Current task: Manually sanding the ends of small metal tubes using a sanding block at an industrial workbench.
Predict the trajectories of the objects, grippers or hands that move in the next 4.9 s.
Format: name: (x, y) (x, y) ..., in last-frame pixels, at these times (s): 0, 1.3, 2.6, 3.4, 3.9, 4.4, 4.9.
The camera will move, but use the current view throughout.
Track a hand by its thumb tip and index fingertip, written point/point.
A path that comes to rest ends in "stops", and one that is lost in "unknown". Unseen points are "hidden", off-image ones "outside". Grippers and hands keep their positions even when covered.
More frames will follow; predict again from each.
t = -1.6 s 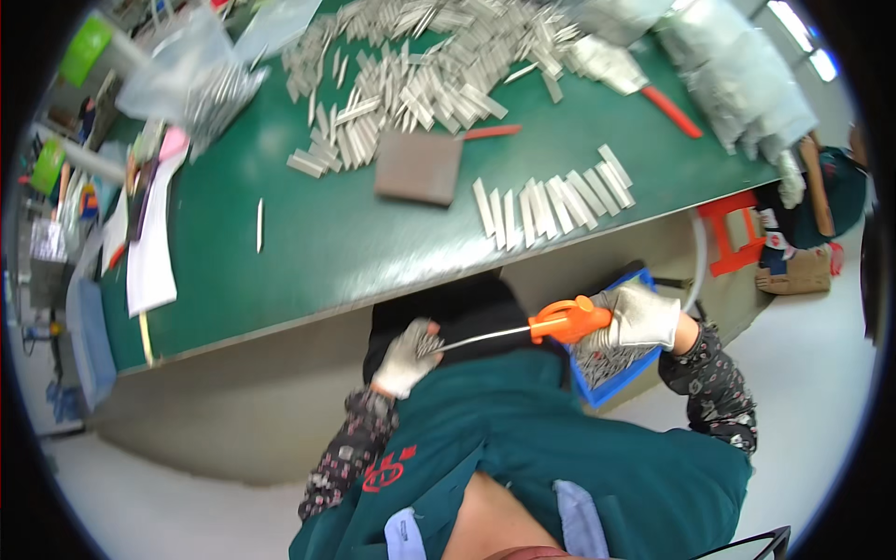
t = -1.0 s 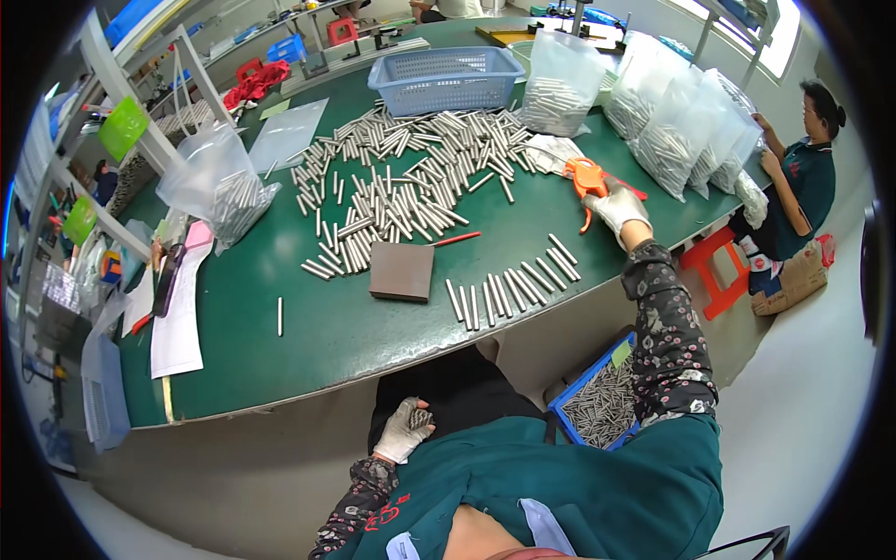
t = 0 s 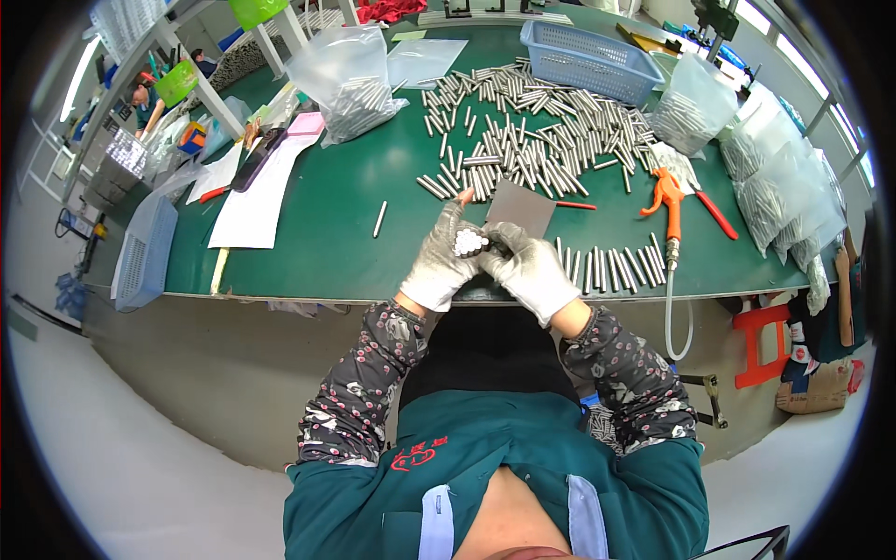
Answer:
bundle of small metal tubes: (469, 242) (468, 236) (468, 246) (452, 233) (468, 246) (460, 233) (454, 227)
left hand: (493, 264)/(467, 189) (488, 259)/(451, 182) (496, 271)/(437, 185) (482, 250)/(428, 176) (494, 262)/(427, 173) (483, 251)/(470, 219) (478, 240)/(465, 213)
right hand: (482, 255)/(483, 231) (480, 247)/(480, 231) (479, 260)/(478, 236) (483, 243)/(481, 227) (481, 220)/(450, 216) (474, 219)/(447, 224) (474, 216)/(444, 237)

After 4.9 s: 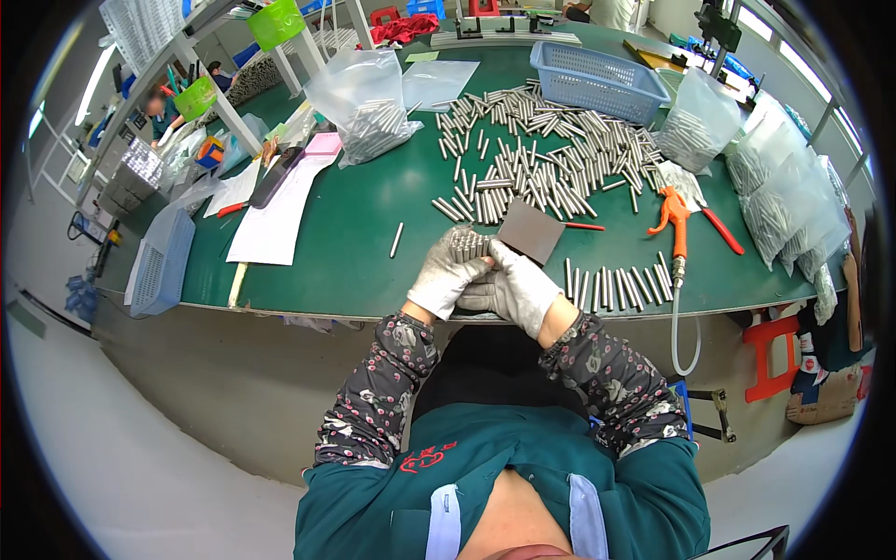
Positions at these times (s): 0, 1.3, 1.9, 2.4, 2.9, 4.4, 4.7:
right hand: (488, 236)/(459, 256) (461, 253)/(454, 264) (490, 234)/(463, 261) (491, 242)/(473, 272) (490, 240)/(473, 272) (482, 254)/(467, 277) (478, 259)/(466, 277)

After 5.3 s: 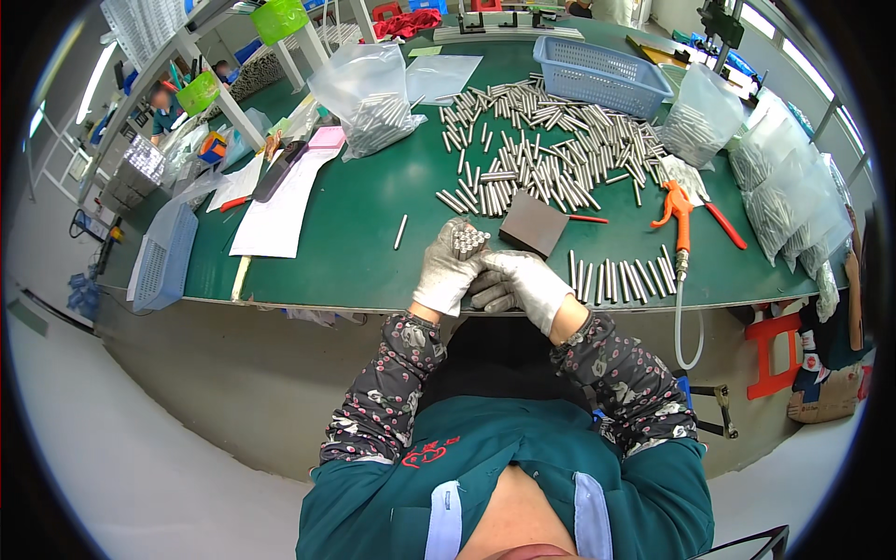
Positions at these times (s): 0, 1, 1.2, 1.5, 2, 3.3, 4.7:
brown sanding block: (533, 224) (533, 224) (533, 224) (533, 222) (488, 236) (494, 230) (529, 234)
right hand: (482, 254)/(468, 271) (496, 261)/(496, 263) (506, 264)/(506, 246) (519, 243)/(523, 190) (489, 263)/(478, 231) (494, 259)/(486, 225) (520, 258)/(516, 223)

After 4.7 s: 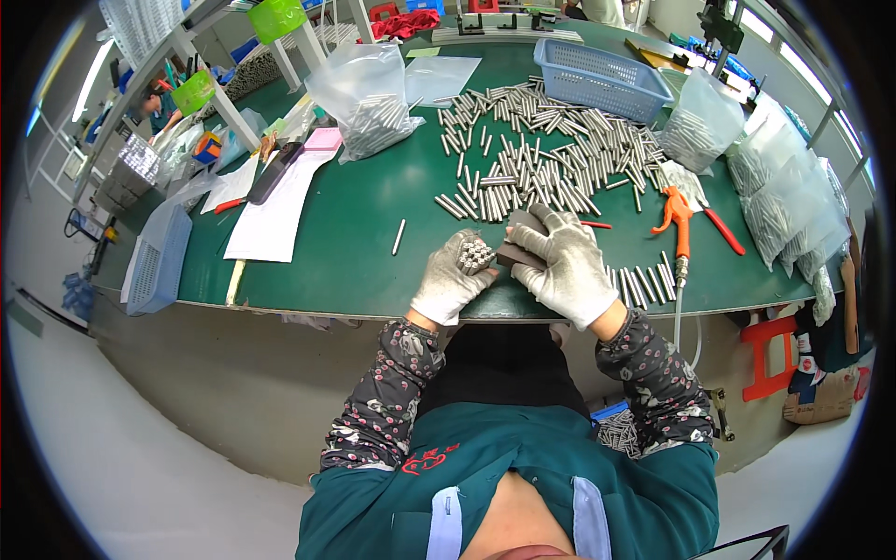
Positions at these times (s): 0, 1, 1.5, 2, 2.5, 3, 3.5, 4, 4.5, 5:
brown sanding block: (529, 241) (508, 225) (528, 231) (544, 235) (544, 235) hidden hidden hidden (537, 236) (487, 232)
left hand: (494, 276)/(482, 234) (490, 273)/(481, 238) (491, 276)/(475, 234) (490, 277)/(477, 239) (490, 269)/(475, 222) (493, 272)/(476, 227) (487, 269)/(465, 220) (490, 269)/(464, 218) (492, 273)/(483, 240) (492, 271)/(483, 236)
right hand: (521, 265)/(516, 230) (497, 238)/(499, 217) (496, 262)/(497, 241) (481, 263)/(486, 254) (479, 253)/(486, 248) (490, 252)/(492, 239) (478, 244)/(469, 237) (482, 234)/(481, 228) (525, 268)/(525, 210) (501, 262)/(467, 207)

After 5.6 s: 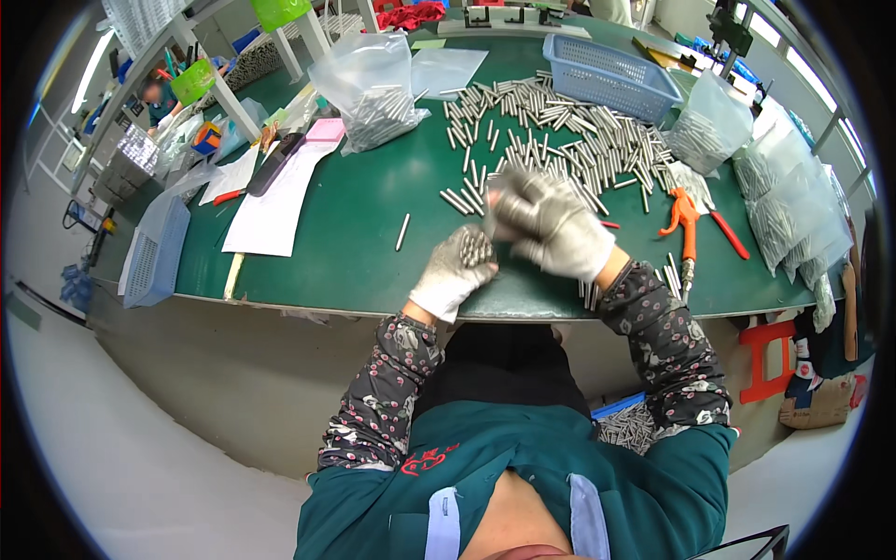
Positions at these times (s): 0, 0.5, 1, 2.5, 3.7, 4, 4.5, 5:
brown sanding block: (519, 207) (507, 207) (505, 225) hidden (490, 233) (505, 202) (534, 227) hidden
left hand: (495, 272)/(489, 238) (491, 273)/(487, 238) (499, 275)/(493, 240) (495, 279)/(474, 210) (493, 282)/(490, 247) (498, 276)/(491, 240) (496, 279)/(490, 245) (499, 279)/(485, 231)
right hand: (517, 250)/(493, 198) (503, 239)/(487, 193) (502, 256)/(489, 203) (483, 236)/(490, 235) (515, 237)/(490, 200) (513, 233)/(492, 194) (532, 253)/(523, 211) (499, 257)/(485, 245)

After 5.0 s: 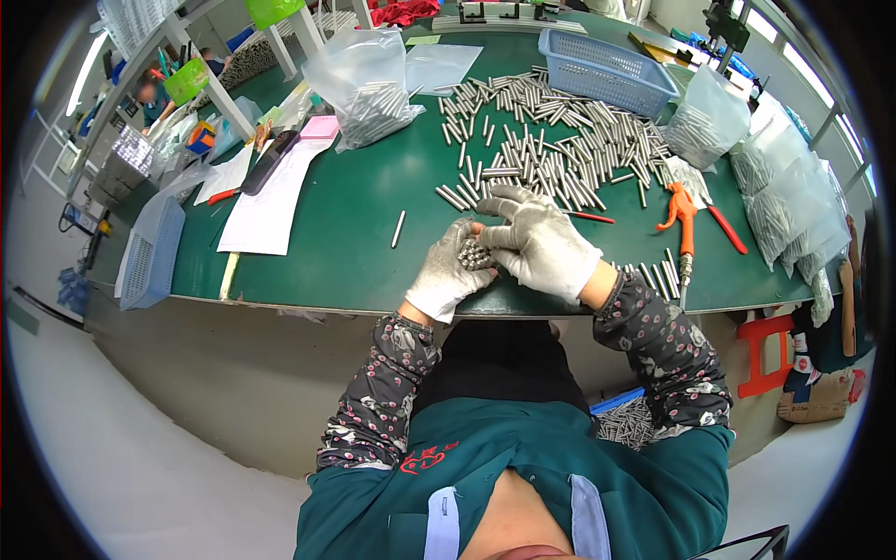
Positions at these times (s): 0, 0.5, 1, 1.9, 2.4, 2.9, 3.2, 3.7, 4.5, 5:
brown sanding block: hidden hidden hidden (533, 223) (483, 239) (528, 194) (539, 201) (492, 242) (542, 226) (542, 226)
left hand: (497, 274)/(482, 226) (498, 276)/(478, 216) (498, 274)/(478, 219) (499, 276)/(492, 247) (492, 280)/(489, 241) (493, 280)/(489, 237) (489, 279)/(485, 236) (490, 272)/(474, 218) (495, 283)/(477, 211) (481, 276)/(459, 206)
right hand: (496, 252)/(482, 240) (482, 239)/(482, 229) (487, 235)/(483, 223) (531, 262)/(527, 198) (517, 255)/(488, 186) (527, 241)/(517, 178) (542, 232)/(539, 182) (522, 256)/(508, 207) (474, 271)/(471, 246) (473, 263)/(468, 242)

